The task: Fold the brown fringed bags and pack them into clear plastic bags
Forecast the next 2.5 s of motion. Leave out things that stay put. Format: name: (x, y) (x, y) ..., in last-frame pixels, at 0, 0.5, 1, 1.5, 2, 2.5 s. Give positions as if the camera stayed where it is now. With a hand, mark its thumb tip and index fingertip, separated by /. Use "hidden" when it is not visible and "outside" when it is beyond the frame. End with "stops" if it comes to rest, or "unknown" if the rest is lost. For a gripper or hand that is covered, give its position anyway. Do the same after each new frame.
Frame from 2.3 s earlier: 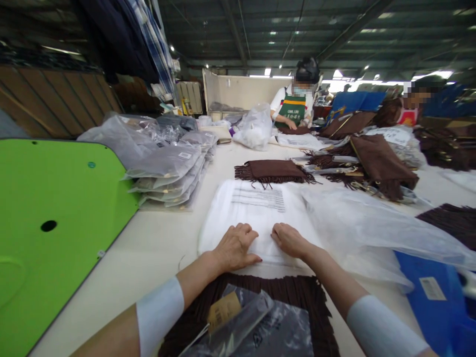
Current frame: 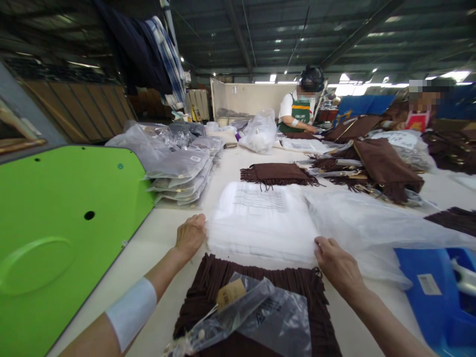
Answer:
clear plastic bag with printed text: (262, 220) (260, 221) (265, 225) (263, 229) (262, 232) (261, 239)
brown fringed bag with tag: (254, 309) (254, 309) (254, 309) (254, 309) (258, 323) (258, 332)
left hand: (203, 226)/(207, 226) (208, 219)/(203, 220) (209, 243)/(210, 244) (200, 251)/(201, 250) (201, 256)/(198, 255) (194, 273)/(192, 271)
right hand: (319, 247)/(315, 249) (314, 243)/(319, 245) (316, 266)/(317, 275) (319, 274)/(319, 283) (316, 278)/(316, 286) (323, 293)/(322, 302)

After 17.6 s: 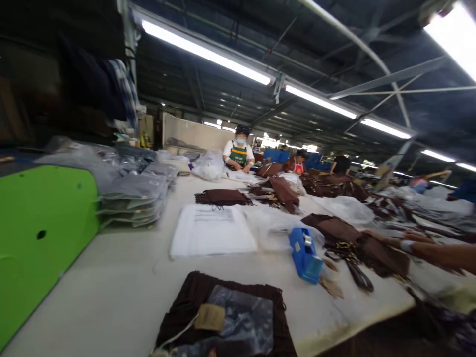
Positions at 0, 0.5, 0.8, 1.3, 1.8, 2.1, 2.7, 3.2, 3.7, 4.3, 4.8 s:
clear plastic bag with printed text: (213, 230) (213, 230) (213, 230) (215, 231) (207, 230) (215, 228) (216, 226) (218, 227) (217, 227) (219, 228) (223, 229)

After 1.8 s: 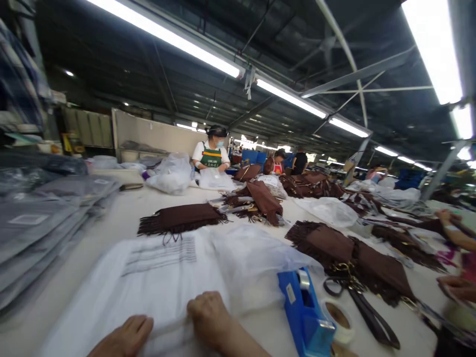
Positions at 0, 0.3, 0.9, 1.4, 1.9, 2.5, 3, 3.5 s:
clear plastic bag with printed text: (149, 288) (160, 283) (161, 282) (166, 282) (163, 284) (166, 286) (170, 292) (168, 306)
left hand: (141, 336)/(158, 333) (138, 333)/(139, 333) (146, 319)/(133, 329) (132, 327)/(131, 339) (136, 338)/(124, 338) (61, 353)/(82, 355) outside outside
right hand: (197, 320)/(195, 316) (188, 309)/(196, 309) (192, 310)/(198, 309) (188, 310)/(187, 317) (181, 306)/(184, 313) (224, 301)/(216, 315) (239, 309)/(243, 307) (239, 339)/(245, 323)

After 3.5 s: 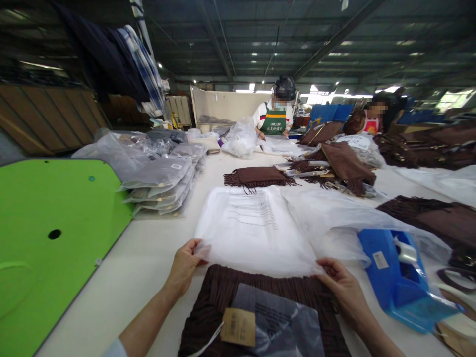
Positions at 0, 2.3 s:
clear plastic bag with printed text: (253, 231) (251, 250)
brown fringed bag with tag: (262, 317) (261, 330)
left hand: (213, 246)/(208, 244) (204, 319)/(197, 307)
right hand: (315, 269)/(318, 263) (323, 289)/(314, 289)

